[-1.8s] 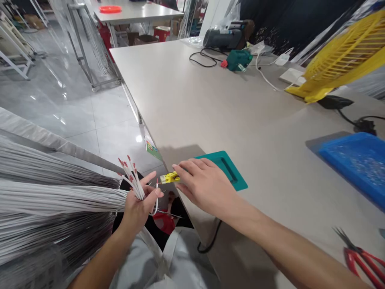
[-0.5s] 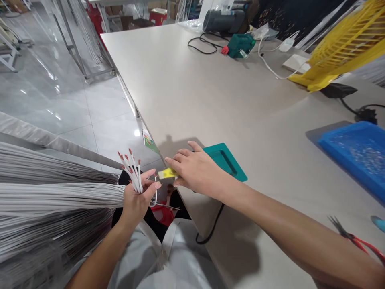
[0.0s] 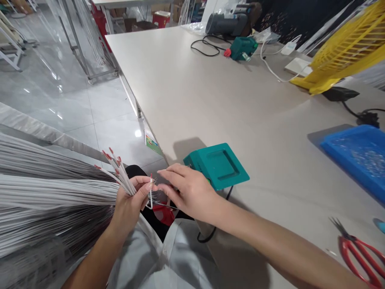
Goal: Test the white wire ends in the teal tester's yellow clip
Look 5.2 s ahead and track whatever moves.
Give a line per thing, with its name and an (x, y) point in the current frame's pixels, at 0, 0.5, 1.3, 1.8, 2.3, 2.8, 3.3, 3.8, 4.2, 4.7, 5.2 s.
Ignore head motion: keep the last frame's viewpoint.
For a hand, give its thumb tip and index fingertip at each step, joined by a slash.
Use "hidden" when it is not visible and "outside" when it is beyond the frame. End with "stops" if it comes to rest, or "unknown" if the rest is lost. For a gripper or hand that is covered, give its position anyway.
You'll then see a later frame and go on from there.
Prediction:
bunch of white wires with red tips: (124, 180) (130, 187) (122, 181) (123, 183) (136, 185) (128, 189) (125, 190) (127, 193) (130, 191) (128, 191) (122, 190)
left hand: (152, 183)/(152, 183) (158, 192)/(157, 190) (141, 177)/(150, 181) (151, 180)/(153, 179) (158, 187)/(158, 189) (155, 187)/(157, 189) (150, 193)/(153, 199) (156, 191)/(157, 192) (154, 191)/(156, 191) (155, 190)/(157, 190) (147, 185)/(148, 186)
right hand: (162, 183)/(158, 174) (169, 171)/(164, 175) (157, 183)/(161, 193) (158, 188)/(154, 191) (161, 181)/(158, 187) (166, 177)/(161, 174) (154, 193)/(152, 195) (159, 187)/(155, 192) (159, 190)/(164, 196) (159, 184)/(156, 184) (160, 186)/(158, 192)

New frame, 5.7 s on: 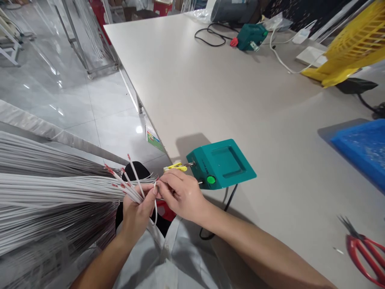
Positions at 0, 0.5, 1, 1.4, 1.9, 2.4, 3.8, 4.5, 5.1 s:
bunch of white wires with red tips: (129, 190) (127, 191) (125, 188) (136, 180) (140, 175) (144, 174) hidden (149, 189) (116, 175)
left hand: (157, 189)/(157, 191) (155, 187)/(156, 190) (150, 185)/(148, 178) (159, 179)/(155, 164) (164, 176)/(158, 161) (168, 178)/(160, 163) unknown
right hand: (161, 182)/(159, 187) (158, 184)/(157, 179) (164, 188)/(167, 194) (187, 168)/(183, 164) (184, 168)/(184, 167) (186, 167)/(187, 169) (145, 193)/(143, 185) (152, 189)/(150, 193) (157, 178)/(157, 189)

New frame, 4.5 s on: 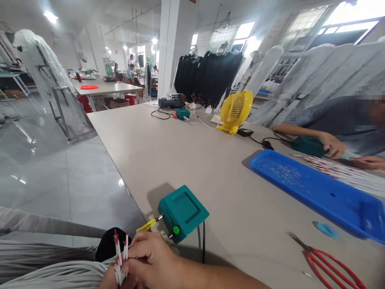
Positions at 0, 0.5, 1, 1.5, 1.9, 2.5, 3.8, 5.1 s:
bunch of white wires with red tips: (120, 263) (85, 255) (88, 261) (96, 269) (92, 272) (92, 270) (91, 276) (113, 245)
right hand: (122, 261)/(122, 269) (129, 245)/(130, 261) (129, 253)/(125, 261) (131, 247)/(127, 260) (134, 243)/(130, 247) (122, 262)/(123, 267) (134, 252)/(130, 249) (158, 222)/(160, 227)

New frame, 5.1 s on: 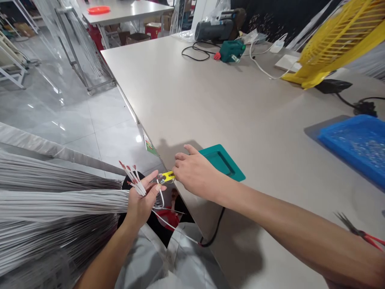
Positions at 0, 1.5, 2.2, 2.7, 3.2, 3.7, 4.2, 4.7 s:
bunch of white wires with red tips: (137, 183) (120, 191) (120, 188) (148, 190) (120, 187) (124, 192) (126, 195) (130, 199)
left hand: (161, 184)/(157, 172) (149, 196)/(149, 199) (144, 186)/(146, 183) (164, 201)/(159, 211) (140, 182)/(147, 179) (148, 189)/(150, 188) (149, 192)/(152, 197) (153, 201)/(152, 214)
right hand: (181, 172)/(181, 177) (150, 195)/(144, 191) (152, 228)/(148, 215) (157, 189)/(157, 198) (156, 195)/(155, 202) (162, 185)/(156, 184) (160, 186)/(158, 192) (155, 200)/(155, 205)

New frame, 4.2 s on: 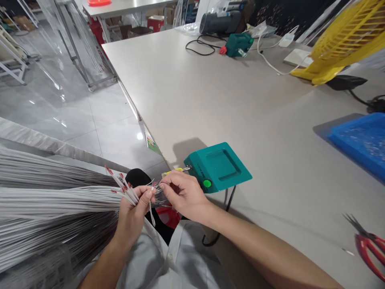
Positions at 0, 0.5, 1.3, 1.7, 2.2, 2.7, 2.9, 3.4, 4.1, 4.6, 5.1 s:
bunch of white wires with red tips: (128, 193) (132, 197) (131, 193) (129, 197) (127, 196) (133, 191) (134, 186) (138, 185) (139, 185) (123, 192) (127, 198)
left hand: (151, 190)/(154, 195) (155, 200)/(154, 212) (153, 194)/(155, 201) (158, 196)/(159, 194) (153, 194)/(155, 195) (157, 192)/(159, 193) (158, 185)/(153, 170) (163, 184)/(156, 169) (164, 184)/(159, 171) (152, 188)/(148, 188) (160, 198)/(157, 198)
right hand: (163, 184)/(161, 190) (158, 199)/(158, 204) (155, 192)/(153, 196) (159, 188)/(155, 191) (161, 192)/(157, 183) (168, 197)/(173, 201) (181, 178)/(176, 167) (183, 172)/(186, 177) (177, 181)/(175, 163) (162, 190)/(155, 185) (160, 185)/(159, 188)

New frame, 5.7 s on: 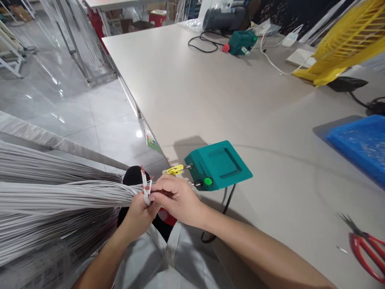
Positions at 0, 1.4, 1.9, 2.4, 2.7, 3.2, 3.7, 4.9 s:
bunch of white wires with red tips: (146, 190) (131, 190) (124, 187) (126, 188) (128, 189) (125, 193) (129, 189) (124, 195)
left hand: (164, 198)/(160, 205) (157, 187)/(157, 184) (152, 186)/(153, 189) (150, 185)/(150, 193) (153, 188)/(153, 197) (150, 196)/(151, 205) (152, 189)/(154, 197) (151, 190)/(152, 192)
right hand: (151, 193)/(146, 195) (159, 182)/(155, 184) (169, 173)/(162, 175) (163, 186)/(156, 189) (167, 186)/(152, 189) (157, 197)/(156, 201) (155, 186)/(153, 190) (159, 185)/(157, 192)

